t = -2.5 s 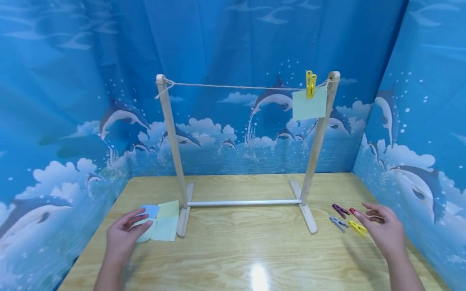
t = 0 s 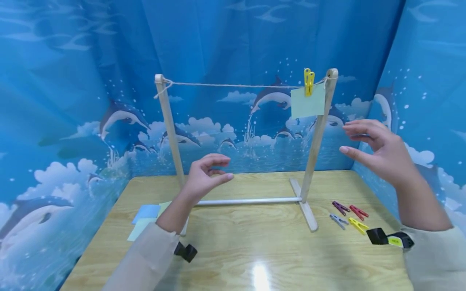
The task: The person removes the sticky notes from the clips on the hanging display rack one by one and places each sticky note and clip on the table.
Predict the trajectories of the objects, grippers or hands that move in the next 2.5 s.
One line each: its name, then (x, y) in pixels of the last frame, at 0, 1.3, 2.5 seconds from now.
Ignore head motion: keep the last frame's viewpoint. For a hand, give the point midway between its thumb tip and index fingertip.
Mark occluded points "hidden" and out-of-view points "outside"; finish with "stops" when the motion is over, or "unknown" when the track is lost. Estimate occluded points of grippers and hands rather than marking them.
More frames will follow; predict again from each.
left hand: (231, 167) (271, 139) (295, 113)
right hand: (343, 140) (332, 82) (309, 71)

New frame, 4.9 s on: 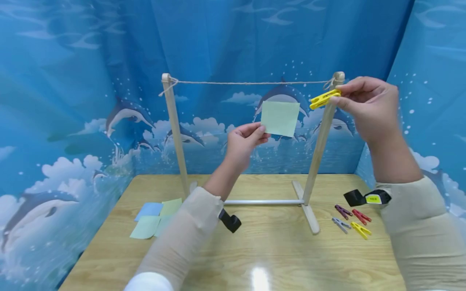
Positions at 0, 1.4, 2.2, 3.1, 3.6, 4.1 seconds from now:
pale green sticky note: (280, 118) (225, 149) (185, 168) (148, 190) (131, 205) (122, 218)
yellow clothespin: (325, 99) (324, 154) (337, 174) (355, 196) (362, 208) (362, 225)
left hand: (265, 125) (209, 151) (169, 170) (133, 195) (116, 210) (109, 223)
right hand: (336, 90) (332, 153) (342, 177) (358, 198) (364, 211) (363, 230)

